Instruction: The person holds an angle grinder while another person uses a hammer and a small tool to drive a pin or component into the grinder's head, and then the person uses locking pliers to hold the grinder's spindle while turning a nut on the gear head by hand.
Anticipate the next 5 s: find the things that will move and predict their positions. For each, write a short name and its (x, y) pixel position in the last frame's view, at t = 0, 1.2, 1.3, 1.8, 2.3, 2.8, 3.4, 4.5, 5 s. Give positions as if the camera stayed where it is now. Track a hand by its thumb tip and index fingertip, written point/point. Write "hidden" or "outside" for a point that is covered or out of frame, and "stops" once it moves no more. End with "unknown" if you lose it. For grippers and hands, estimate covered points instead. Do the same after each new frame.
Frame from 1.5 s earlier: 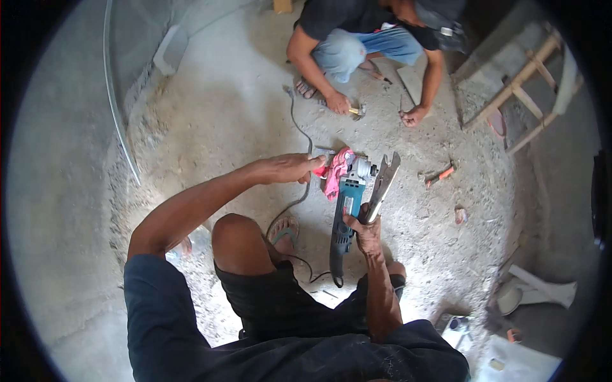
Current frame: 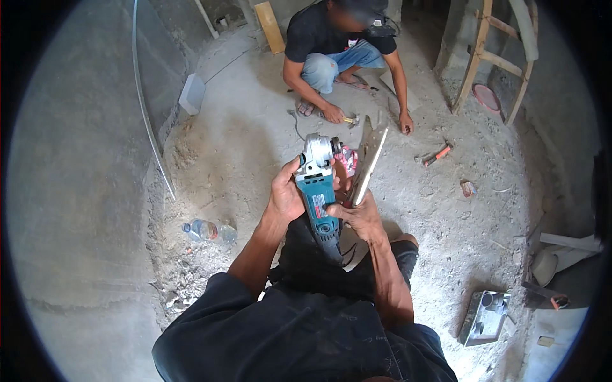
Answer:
teal angle grinder: (318, 193) (327, 198) (327, 199) (329, 201) stops
metal locking pliers: (367, 162) (394, 198) (395, 196) (387, 193) (381, 196) (378, 195) (375, 197) (382, 197) (368, 196)
left hand: (292, 158)/(327, 152) (306, 159)/(338, 157) (305, 159)/(335, 156) (305, 163)/(344, 166) (314, 165)/(346, 165) (317, 165)/(346, 161) (313, 167)/(350, 168) (314, 167)/(349, 164) (307, 163)/(345, 162)
right hand: (327, 209)/(341, 186) (379, 227)/(380, 213) (382, 227)/(376, 224) (377, 236)/(378, 233) (377, 238)/(378, 240) (369, 234)/(373, 236) (369, 237)/(377, 232) (374, 242)/(379, 235) (359, 230)/(365, 217)

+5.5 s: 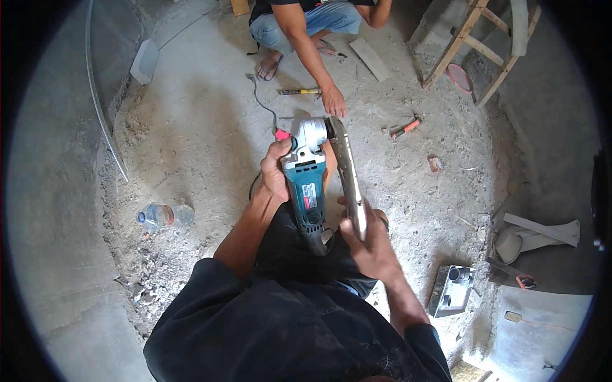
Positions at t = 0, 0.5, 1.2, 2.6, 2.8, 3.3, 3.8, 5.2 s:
metal locking pliers: (347, 176) (364, 183) (364, 180) (341, 188) (341, 188) (340, 194) (340, 189) (375, 174)
left hand: (283, 140)/(319, 136) (292, 143)/(327, 141) (273, 145)/(319, 148) (287, 143)/(335, 152) (281, 142)/(329, 151) (256, 145)/(310, 144) (262, 140)/(312, 144) (284, 141)/(325, 143)
right hand: (344, 220)/(346, 203) (363, 229)/(364, 216) (355, 199)/(361, 202) (344, 135)/(337, 149) (346, 138)/(335, 146) (335, 212)/(363, 194) (339, 215)/(358, 190) (376, 216)/(368, 221)

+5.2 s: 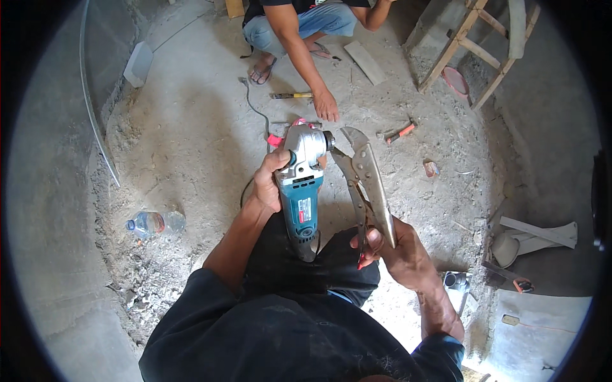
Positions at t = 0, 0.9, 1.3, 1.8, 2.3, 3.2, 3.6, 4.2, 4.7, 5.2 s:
teal angle grinder: (301, 194) (302, 196) (302, 195) (303, 195) (303, 196) (298, 191) (290, 186) (298, 192) (301, 194) (305, 194)
metal locking pliers: (369, 183) (358, 183) (356, 182) (353, 182) (351, 184) (336, 183) (327, 179) (338, 178) (340, 182) (343, 184)
left hand: (273, 149)/(316, 150) (285, 156)/(313, 136) (284, 157)/(314, 135) (286, 157)/(315, 137) (283, 159)/(316, 138) (255, 149)/(312, 147) (251, 140)/(303, 143) (260, 148)/(312, 143) (275, 152)/(316, 144) (282, 154)/(319, 147)
right hand: (370, 229)/(362, 232) (355, 230)/(361, 230) (351, 230)/(358, 227) (345, 229)/(353, 226) (339, 230)/(347, 215) (337, 244)/(335, 241) (336, 231)/(330, 220) (330, 222)/(334, 219) (337, 231)/(336, 219) (341, 236)/(339, 222)

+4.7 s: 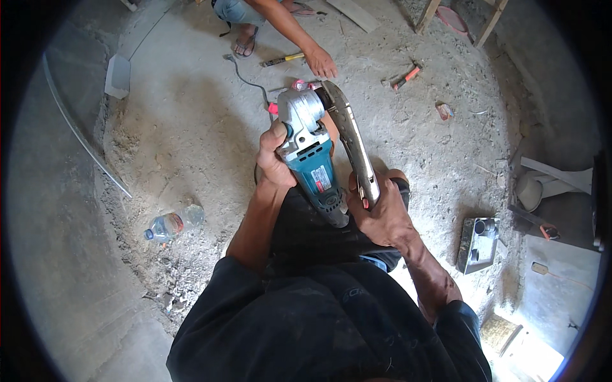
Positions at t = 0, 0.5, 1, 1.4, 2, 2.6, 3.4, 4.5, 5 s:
teal angle grinder: (313, 164) (317, 163) (314, 164) (309, 160) (312, 161) (326, 168) (324, 169) (318, 165) (316, 166)
metal locking pliers: (353, 141) (357, 142) (356, 143) (351, 141) (349, 139) (365, 143) (360, 141) (353, 144) (357, 150)
left hand: (274, 125)/(318, 105) (282, 125)/(322, 108) (279, 119)/(324, 109) (265, 119)/(315, 106) (274, 120)/(323, 111) (297, 129)/(327, 107) (282, 126)/(334, 121) (281, 124)/(328, 112) (274, 125)/(325, 110)
right hand: (359, 197)/(356, 183) (365, 201)/(360, 185) (364, 193)/(355, 182) (359, 207)/(357, 194) (356, 194)/(348, 181) (355, 183)/(354, 182) (355, 178)/(353, 174) (349, 179)/(354, 179) (356, 208)/(366, 177)

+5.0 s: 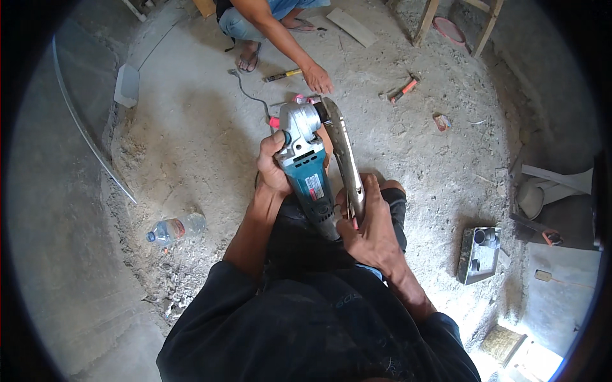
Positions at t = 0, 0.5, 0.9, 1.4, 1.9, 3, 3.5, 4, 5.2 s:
teal angle grinder: (306, 173) (309, 175) (311, 174) (308, 174) (302, 175) (297, 159) (295, 151) (304, 155) (306, 178)
metal locking pliers: (344, 158) (351, 158) (350, 158) (347, 155) (340, 155) (329, 140) (323, 131) (326, 131) (327, 114)
left hand: (267, 134)/(315, 121) (273, 135)/(315, 122) (278, 134)/(318, 122) (274, 134)/(319, 123) (265, 133)/(316, 123) (261, 116)/(310, 111) (275, 114)/(275, 104) (304, 125)/(261, 105) (367, 189)/(335, 164)
right hand: (343, 213)/(353, 183) (349, 205)/(363, 176) (346, 195)/(358, 185) (333, 201)/(350, 204) (342, 207)/(337, 188) (330, 179)/(323, 165) (327, 176)/(325, 170) (333, 179)/(334, 177) (333, 184)/(335, 183)

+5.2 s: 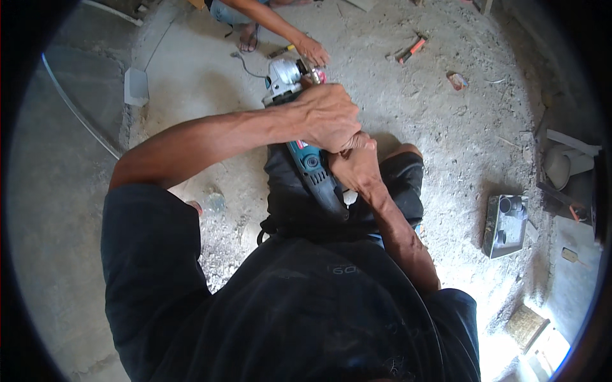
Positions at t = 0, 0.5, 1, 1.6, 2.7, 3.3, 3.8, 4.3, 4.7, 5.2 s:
teal angle grinder: (303, 146) (298, 148) (294, 149) (284, 146) (291, 140) (311, 175) (311, 183) (323, 116) stops
metal locking pliers: (315, 78) hidden hidden hidden hidden hidden hidden (349, 86) (348, 101) (349, 97)
left hand: (365, 151)/(331, 128) (369, 149)/(331, 126) (358, 140)/(316, 123) (347, 142)/(309, 124) (342, 129)/(313, 115) (366, 143)/(334, 130) (363, 145)/(335, 133) (378, 121)/(370, 93) (329, 108)/(281, 82) (318, 88)/(294, 73)
right hand: (332, 149)/(335, 148) (330, 147)/(337, 150) (331, 148)/(331, 144) (319, 154)/(318, 149) (323, 144)/(324, 140) (335, 166)/(336, 151) (345, 163)/(344, 153) (339, 146)/(343, 136) (344, 137)/(346, 144) (349, 140)/(354, 147)

